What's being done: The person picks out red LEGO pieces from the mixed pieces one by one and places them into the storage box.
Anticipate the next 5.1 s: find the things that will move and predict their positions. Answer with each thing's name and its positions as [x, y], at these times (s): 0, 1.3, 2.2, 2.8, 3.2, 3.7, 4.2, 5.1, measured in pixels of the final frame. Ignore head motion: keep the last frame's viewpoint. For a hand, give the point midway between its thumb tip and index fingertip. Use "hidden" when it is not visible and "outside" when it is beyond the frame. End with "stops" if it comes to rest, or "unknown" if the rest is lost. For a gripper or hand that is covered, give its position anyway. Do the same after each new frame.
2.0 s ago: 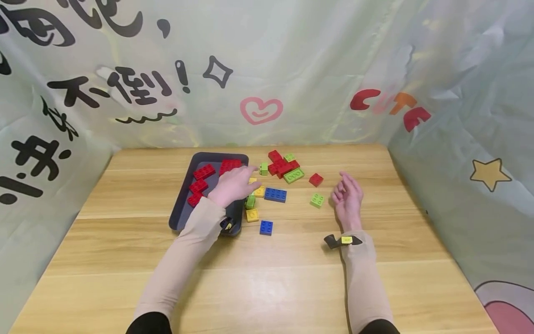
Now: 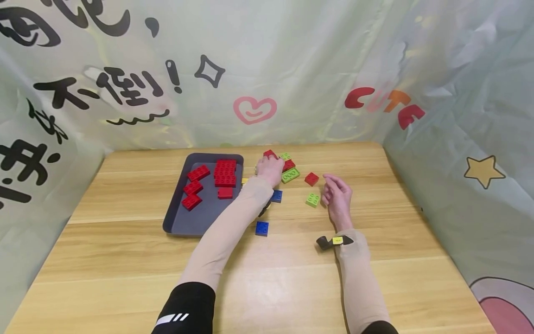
red rectangular LEGO brick: [283, 165] [278, 156] [256, 151] [221, 165] [188, 181] [172, 187] [182, 201] [189, 212]
left hand: [284, 170] [280, 161] [257, 153] [226, 165] [194, 179] [180, 186] [191, 203] [192, 213]

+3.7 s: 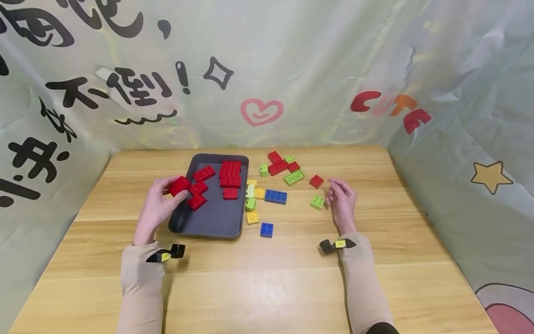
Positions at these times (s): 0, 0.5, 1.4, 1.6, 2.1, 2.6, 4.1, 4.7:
red rectangular LEGO brick: [179, 186] [189, 201] [195, 212] [193, 208] [193, 205] [192, 206] hidden [192, 206]
left hand: [187, 186] [197, 203] [198, 213] [195, 209] [195, 204] [194, 205] [221, 190] [255, 174]

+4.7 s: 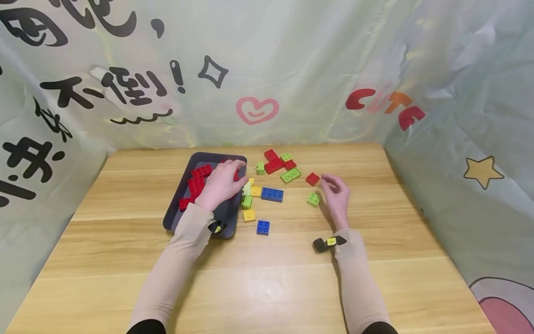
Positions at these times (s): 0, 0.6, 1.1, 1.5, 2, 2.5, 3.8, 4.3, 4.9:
long red LEGO brick: [275, 165] [275, 165] [277, 164] [277, 164] [278, 164] [277, 164] [251, 163] [227, 169] [201, 179]
left hand: [251, 173] [274, 167] [277, 168] [278, 168] [277, 165] [278, 163] [255, 164] [228, 172] [202, 182]

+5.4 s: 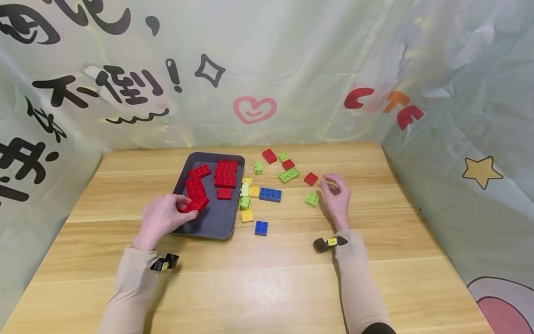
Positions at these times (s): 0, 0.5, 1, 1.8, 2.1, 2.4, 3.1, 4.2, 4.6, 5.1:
long red LEGO brick: [195, 206] [189, 219] [185, 222] stops
left hand: [195, 208] [187, 220] [183, 222] [181, 224] [181, 223] [182, 208] [172, 191] stops
right hand: [328, 180] [328, 179] [328, 179] [328, 180] [328, 180] [328, 178] [325, 170] [312, 177] stops

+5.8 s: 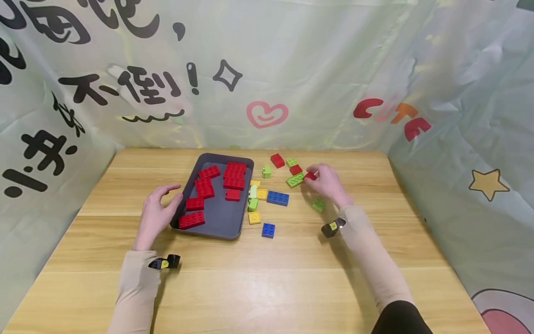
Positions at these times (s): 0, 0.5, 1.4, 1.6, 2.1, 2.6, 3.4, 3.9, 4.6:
small red square LEGO brick: [311, 176] [286, 177] [239, 190] [232, 196] [231, 204] stops
right hand: [310, 176] [284, 177] [237, 191] [230, 198] [228, 206] [230, 208] [231, 208] [232, 206] [269, 188]

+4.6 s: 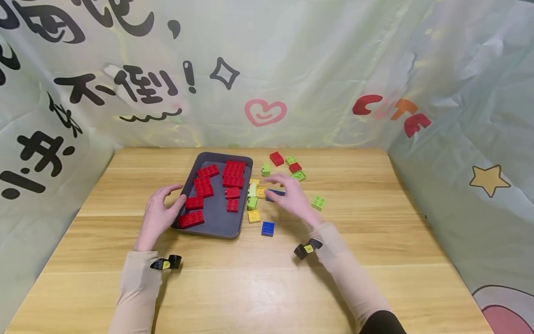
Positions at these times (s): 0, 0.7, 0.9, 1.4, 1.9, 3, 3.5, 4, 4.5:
small red square LEGO brick: [295, 167] [295, 167] [295, 167] [295, 166] [294, 166] [294, 164] [287, 164] [266, 171] [245, 186]
right hand: [268, 187] [297, 173] [299, 170] [297, 167] [296, 168] [296, 167] [288, 165] [267, 171] [245, 188]

